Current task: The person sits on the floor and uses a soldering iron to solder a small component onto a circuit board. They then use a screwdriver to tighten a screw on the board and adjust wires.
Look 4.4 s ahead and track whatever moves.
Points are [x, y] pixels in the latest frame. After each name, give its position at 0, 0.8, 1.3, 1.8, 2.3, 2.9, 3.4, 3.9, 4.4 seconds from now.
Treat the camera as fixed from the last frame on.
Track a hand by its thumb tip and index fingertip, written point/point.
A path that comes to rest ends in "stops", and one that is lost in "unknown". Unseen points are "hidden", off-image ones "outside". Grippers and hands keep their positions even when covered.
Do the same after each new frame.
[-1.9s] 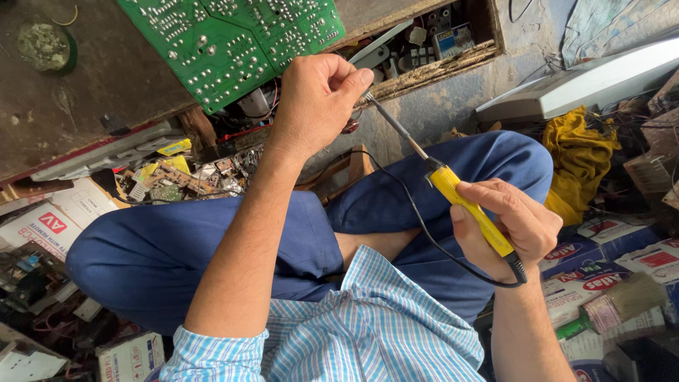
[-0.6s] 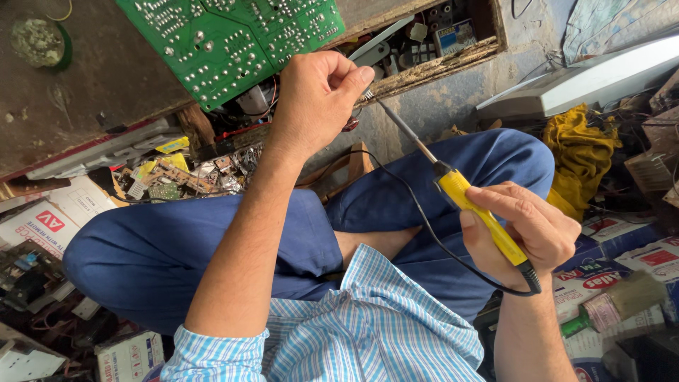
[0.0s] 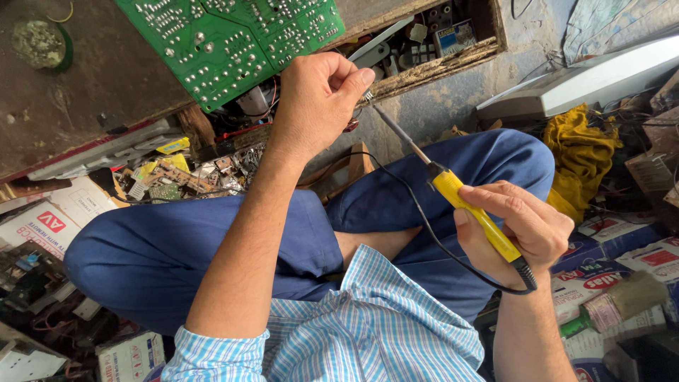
yellow soldering iron: [452, 189] [459, 187] [456, 186] [609, 135] [443, 127] hidden hidden hidden hidden
small multi-pin electronic component: [366, 95] [366, 96] [365, 95] [304, 135] [233, 180] [160, 173] [185, 175] [236, 203] [266, 182]
wooden drawer full of tools: [377, 64] [377, 64] [377, 64] [377, 64] [377, 64] [377, 64] [325, 82] [337, 110] [344, 115]
metal tweezers: hidden hidden hidden [308, 88] [308, 88] [308, 88] [308, 88] [308, 88] [313, 114]
left hand: [370, 72]/[361, 88] [369, 73]/[362, 87] [369, 72]/[362, 86] [311, 162]/[313, 157] [233, 182]/[227, 169] [155, 181]/[152, 163] [170, 175]/[177, 159] [227, 202]/[233, 186] [255, 185]/[261, 160]
right hand: [462, 203]/[469, 186] [467, 203]/[480, 185] [466, 201]/[476, 183] [570, 202]/[598, 185] [415, 120]/[433, 104] [273, 65]/[280, 59] [321, 129]/[326, 143] [339, 180]/[358, 180] [317, 144]/[317, 141]

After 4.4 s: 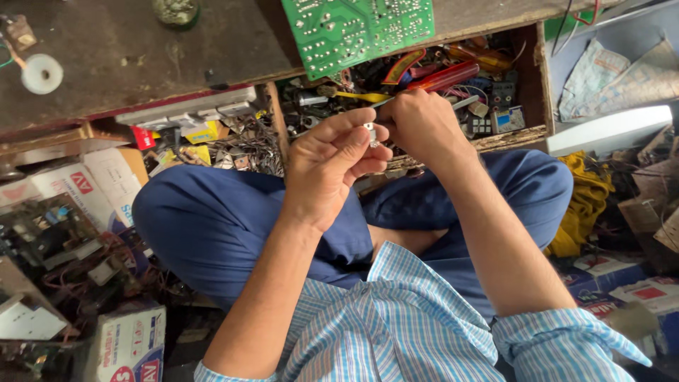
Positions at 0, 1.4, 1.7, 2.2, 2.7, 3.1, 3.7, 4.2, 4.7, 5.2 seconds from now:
small multi-pin electronic component: [370, 134] [399, 152] [404, 157] [408, 162] [416, 165] [416, 167] [388, 146] [400, 154] [409, 161] [408, 155]
metal tweezers: [384, 103] [438, 182] [430, 195] [422, 196] [427, 201] [426, 201] [429, 175] [442, 168] [430, 166] [448, 170]
left hand: [362, 134]/[369, 114] [394, 152]/[402, 133] [398, 156]/[410, 140] [405, 159]/[414, 142] [410, 163]/[420, 145] [411, 165]/[419, 147] [379, 144]/[385, 127] [388, 149]/[401, 138] [402, 158]/[414, 148] [395, 152]/[408, 140]
right hand: [387, 127]/[386, 125] [429, 185]/[437, 163] [431, 184]/[415, 174] [425, 180]/[408, 190] [428, 179]/[412, 189] [427, 180]/[413, 192] [433, 178]/[419, 175] [439, 173]/[451, 157] [436, 171]/[440, 156] [454, 165]/[466, 156]

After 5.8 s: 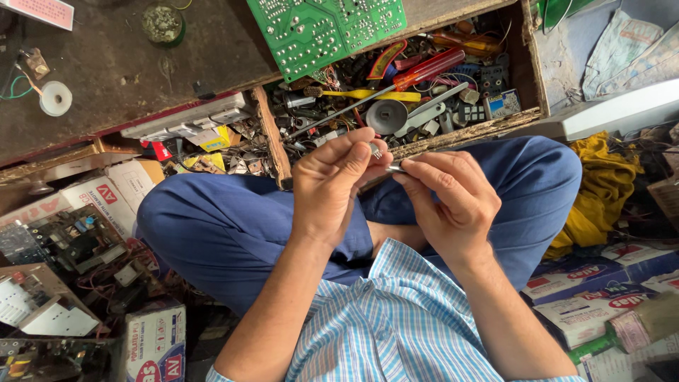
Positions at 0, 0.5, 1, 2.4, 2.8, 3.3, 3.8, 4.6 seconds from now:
small multi-pin electronic component: [376, 151] [389, 161] [373, 150] [378, 148] stops
metal tweezers: [400, 168] [399, 164] [437, 179] [415, 174] [412, 171] stops
left hand: [363, 148]/[369, 133] [377, 158]/[387, 147] [364, 149]/[366, 130] [373, 152]/[377, 131] [378, 158]/[382, 137] [381, 162]/[383, 134] [384, 160]/[383, 136] [380, 155]/[381, 138]

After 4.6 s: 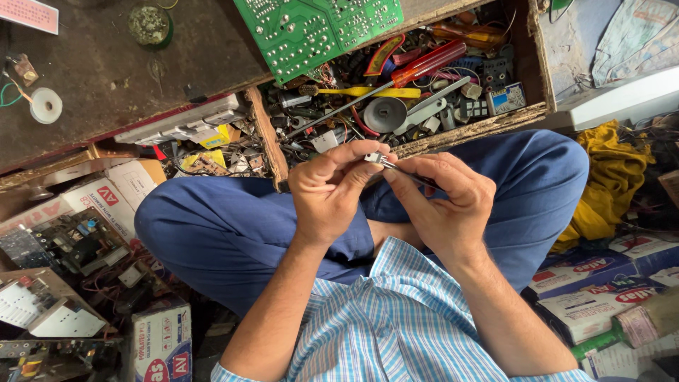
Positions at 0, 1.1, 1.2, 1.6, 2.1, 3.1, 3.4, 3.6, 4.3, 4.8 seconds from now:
small multi-pin electronic component: [375, 158] [376, 158] [377, 159] [378, 161] [371, 152] [376, 158] [364, 151] [366, 153] [330, 139] [298, 120]
metal tweezers: [410, 175] [411, 175] [411, 176] [411, 177] [438, 168] [415, 173] [413, 168] [415, 163] [416, 74] [416, 74]
left hand: [376, 161]/[377, 144] [378, 163]/[379, 146] [377, 164]/[379, 145] [380, 167]/[381, 146] [372, 160]/[372, 134] [378, 165]/[377, 145] [361, 159]/[363, 133] [357, 157]/[368, 137] [318, 140]/[309, 144] [278, 111]/[306, 113]
right hand: [389, 172]/[398, 161] [390, 174]/[401, 161] [390, 173]/[400, 162] [393, 174]/[401, 163] [421, 166]/[429, 152] [397, 170]/[404, 157] [413, 173]/[420, 156] [420, 168]/[423, 150] [396, 180]/[416, 179] [383, 115]/[396, 123]

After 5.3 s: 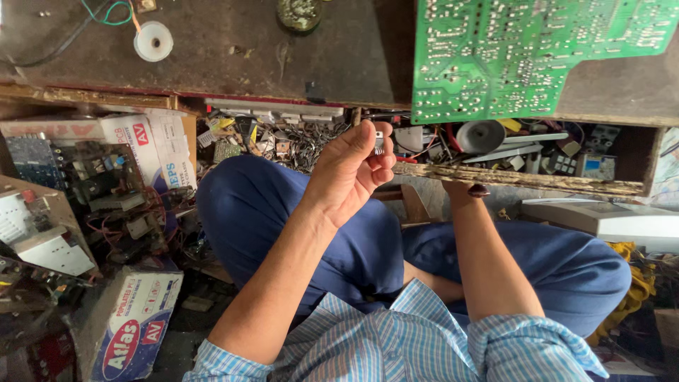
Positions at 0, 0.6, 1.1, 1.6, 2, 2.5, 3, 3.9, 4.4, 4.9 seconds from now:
yellow soldering iron: hidden hidden outside [633, 306] [601, 283] [590, 274] [585, 272] [590, 273] stops
small multi-pin electronic component: [379, 141] [400, 161] [461, 164] [518, 168] [560, 170] [566, 172] [561, 172] stops
left hand: [363, 127]/[385, 134] [384, 148]/[400, 157] [528, 201]/[525, 203] [577, 163]/[572, 154] [567, 160]/[567, 151] stops
right hand: [446, 110]/[443, 117] [481, 161]/[466, 165] outside [671, 354]/[646, 310] [604, 293]/[609, 287] [590, 284]/[605, 275] [584, 281]/[600, 271] [591, 283]/[606, 272] stops

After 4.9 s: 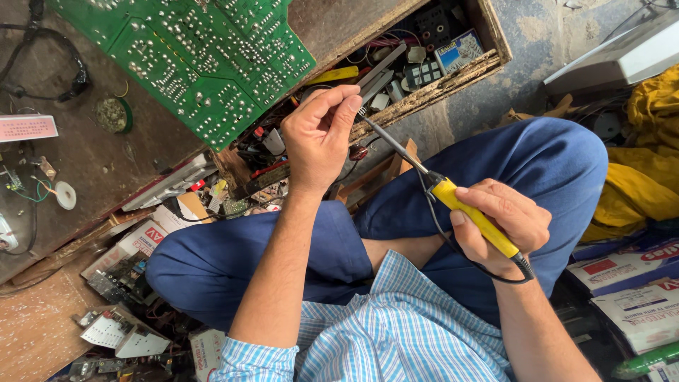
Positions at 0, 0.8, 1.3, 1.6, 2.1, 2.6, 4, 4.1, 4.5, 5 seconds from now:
yellow soldering iron: [449, 194] [450, 192] [457, 194] [450, 191] outside outside outside outside [294, 330] [273, 264]
left hand: [357, 96]/[356, 88] [358, 97]/[357, 88] [357, 98]/[356, 87] [357, 97]/[356, 88] [352, 94]/[355, 92] [352, 99]/[351, 94] [307, 184]/[308, 170] [288, 186]/[290, 172] [160, 243]/[165, 236] [188, 183]/[195, 177]
right hand: [458, 204]/[463, 188] [459, 201]/[464, 185] [464, 203]/[469, 187] [460, 202]/[465, 186] outside outside outside [657, 56]/outside [290, 380]/[297, 342] [269, 307]/[296, 257]

